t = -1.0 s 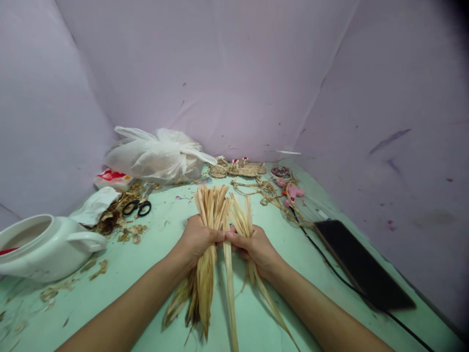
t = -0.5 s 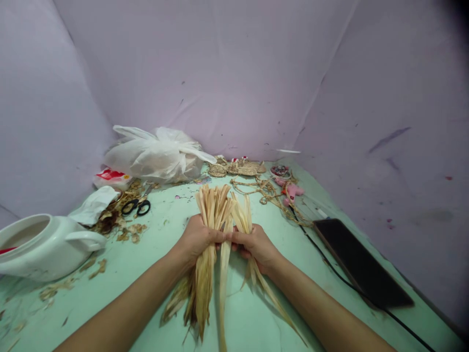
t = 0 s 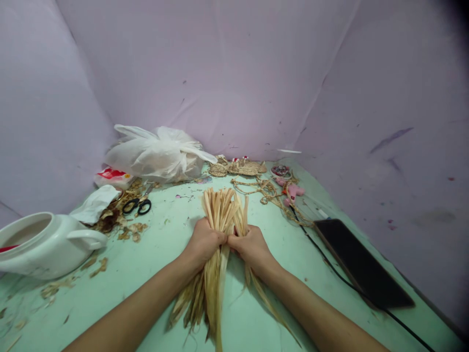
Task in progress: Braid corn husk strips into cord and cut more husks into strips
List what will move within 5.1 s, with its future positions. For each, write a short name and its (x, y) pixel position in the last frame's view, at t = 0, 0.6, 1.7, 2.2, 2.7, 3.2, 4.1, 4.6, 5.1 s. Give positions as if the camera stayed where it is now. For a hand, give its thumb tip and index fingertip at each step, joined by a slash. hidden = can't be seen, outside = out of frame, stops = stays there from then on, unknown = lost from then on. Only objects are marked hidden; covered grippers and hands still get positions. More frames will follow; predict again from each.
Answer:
thick bundle of corn husks: (213, 246) (212, 249) (209, 246) (189, 227) (184, 229) (210, 245) (213, 245) stops
thin bunch of corn husk strips: (243, 241) (243, 242) (247, 239) (262, 229) (297, 222) (262, 235) (258, 236) (251, 235) (254, 238)
left hand: (227, 242)/(235, 228) (226, 242)/(234, 228) (228, 235)/(230, 227) (202, 212)/(198, 210) (202, 211)/(199, 208) (231, 228)/(228, 228) (229, 233)/(234, 227) (228, 237)/(235, 232) (232, 235)/(234, 219)
right hand: (231, 241)/(234, 243) (228, 239)/(232, 239) (231, 235)/(227, 232) (251, 213)/(252, 215) (280, 201)/(272, 201) (246, 213)/(249, 219) (244, 223)/(247, 232) (233, 221)/(239, 227) (234, 227)/(238, 230)

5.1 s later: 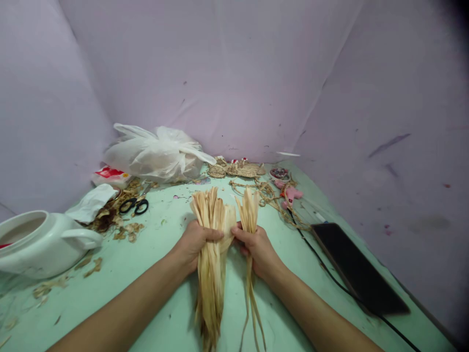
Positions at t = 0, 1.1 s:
thick bundle of corn husks: (210, 249) (199, 242)
left hand: (227, 237)/(231, 221) (219, 231)/(224, 216)

